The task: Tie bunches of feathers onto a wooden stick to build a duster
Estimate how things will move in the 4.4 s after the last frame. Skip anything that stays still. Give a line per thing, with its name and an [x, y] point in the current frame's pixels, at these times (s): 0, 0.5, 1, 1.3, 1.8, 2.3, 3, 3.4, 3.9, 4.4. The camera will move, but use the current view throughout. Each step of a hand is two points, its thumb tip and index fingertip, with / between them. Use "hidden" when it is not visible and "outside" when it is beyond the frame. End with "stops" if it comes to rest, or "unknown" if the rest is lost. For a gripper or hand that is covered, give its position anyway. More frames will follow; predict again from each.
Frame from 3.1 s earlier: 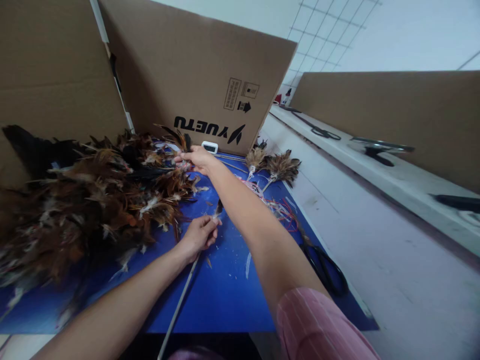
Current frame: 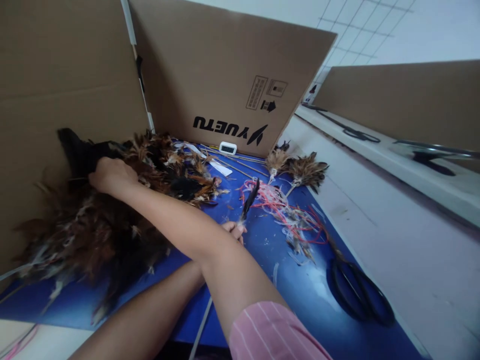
wooden stick with black feathers: [211, 302] [240, 224] [228, 254] [220, 275] [219, 279] [219, 279] [219, 276] [219, 271] [222, 268] [221, 267]
large clump of black feathers: [94, 158] [108, 164] [156, 131] [191, 163] [190, 175] [197, 171] [203, 179] stops
black feather bunch: hidden hidden hidden hidden hidden hidden [193, 145] [229, 92] [268, 189] [258, 196]
right hand: [79, 179]/[99, 177] [86, 185]/[102, 173] [148, 115]/[153, 123] [183, 148]/[185, 151] [202, 162]/[196, 153] [181, 191]/[186, 193] [181, 166]/[190, 172] [221, 133]/[216, 144] [253, 208]/[257, 213] [246, 216]/[250, 220]

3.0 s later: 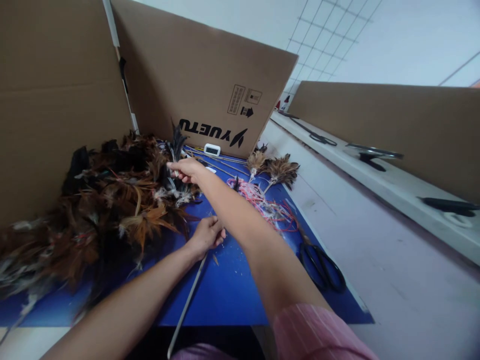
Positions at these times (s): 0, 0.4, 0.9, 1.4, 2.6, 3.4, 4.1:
wooden stick with black feathers: [203, 264] [202, 259] [205, 256] [204, 255] [192, 277] [209, 262] [206, 262]
black feather bunch: [177, 145] [207, 98] [244, 183] [236, 190] [247, 198] [249, 196] [229, 190]
left hand: [228, 222]/[224, 232] [228, 214]/[227, 219] [225, 211]/[228, 216] [224, 212]/[229, 217] [226, 224]/[224, 234] [230, 221]/[236, 228] [225, 215]/[226, 221]
right hand: [166, 165]/[174, 170] [202, 133]/[198, 143] [231, 200]/[236, 205] [225, 208]/[230, 212] [223, 209]/[229, 215] [231, 213]/[230, 217] [244, 186]/[248, 184]

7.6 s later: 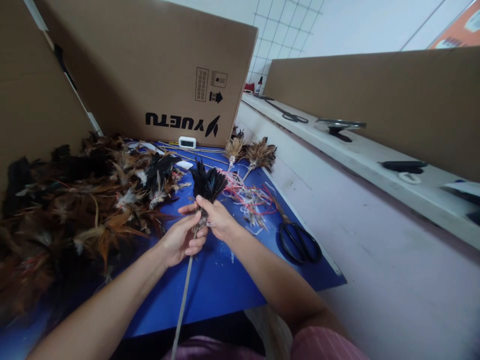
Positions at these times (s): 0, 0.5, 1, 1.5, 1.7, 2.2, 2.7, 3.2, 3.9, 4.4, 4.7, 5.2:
black feather bunch: hidden hidden hidden hidden hidden [170, 154] [216, 157] [202, 193] [199, 202] [198, 205] [197, 199] [213, 188]
right hand: [196, 195]/[183, 211] [193, 201]/[180, 216] [194, 169]/[193, 164] [160, 174]/[149, 171] [158, 172]/[153, 173] [158, 148]/[156, 144] [224, 164]/[216, 162] [214, 205]/[205, 206] [205, 205]/[208, 212] [201, 204]/[204, 208] [202, 194]/[201, 194] [197, 206]/[195, 218]

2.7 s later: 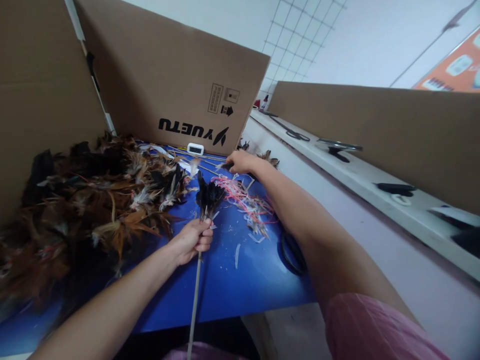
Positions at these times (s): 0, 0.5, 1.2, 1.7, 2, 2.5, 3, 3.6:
black feather bunch: [227, 165] [215, 198] [210, 206] [209, 209] [209, 203] [225, 193] [225, 193] [222, 184]
left hand: [211, 221]/[210, 225] [211, 220]/[210, 225] [220, 222]/[210, 230] [220, 220]/[210, 227] [218, 218]/[209, 227] [220, 219]/[214, 229] [220, 220]/[216, 231] [212, 211]/[211, 222]
right hand: [234, 173]/[226, 170] [226, 209]/[217, 210] [216, 209]/[218, 216] [212, 208]/[215, 212] [215, 199]/[213, 198] [211, 209]/[206, 221] [204, 207]/[197, 221] [212, 206]/[202, 206]

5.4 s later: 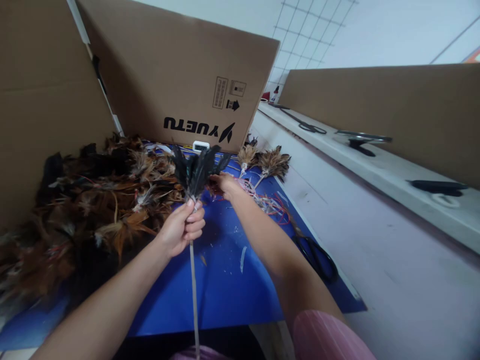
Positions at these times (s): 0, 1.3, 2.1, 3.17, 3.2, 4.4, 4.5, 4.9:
wooden stick with black feathers: [192, 255] [195, 260] [197, 264] [197, 265] [198, 267] [202, 272] [202, 271] [200, 268]
black feather bunch: [215, 184] [224, 157] [215, 177] [222, 181] [222, 182] hidden hidden hidden
left hand: [197, 200]/[197, 210] [205, 203]/[198, 214] [198, 199]/[209, 211] [212, 209]/[208, 226] [213, 210]/[209, 227] [222, 222]/[215, 230] [221, 221]/[216, 226] [218, 223]/[216, 226]
right hand: [206, 173]/[204, 174] [215, 169]/[210, 178] [199, 190]/[204, 195] [199, 201]/[192, 215] [199, 200]/[192, 216] [206, 205]/[203, 219] [213, 211]/[210, 220] [215, 216]/[215, 216]

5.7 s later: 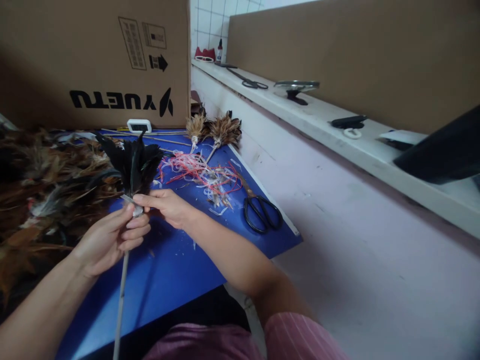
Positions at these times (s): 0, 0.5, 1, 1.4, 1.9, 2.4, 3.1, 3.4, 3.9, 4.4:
wooden stick with black feathers: [126, 258] [123, 257] [123, 257] [119, 250] [115, 244] [114, 246] stops
tangle of pink and white strings: [193, 169] [193, 169] [193, 169] [182, 167] [186, 150] [188, 133] [180, 146] [179, 165] stops
left hand: [143, 212]/[137, 216] [145, 208]/[138, 218] [145, 207]/[142, 216] [130, 197]/[131, 208] [123, 193]/[126, 206] stops
right hand: [131, 197]/[146, 209] [129, 198]/[136, 208] [130, 194]/[141, 210] [190, 160]/[190, 159] [190, 138]/[187, 140] [191, 108]/[190, 108] [184, 113]/[179, 110] [194, 141]/[191, 142] [199, 162]/[198, 165] [193, 139]/[193, 143]

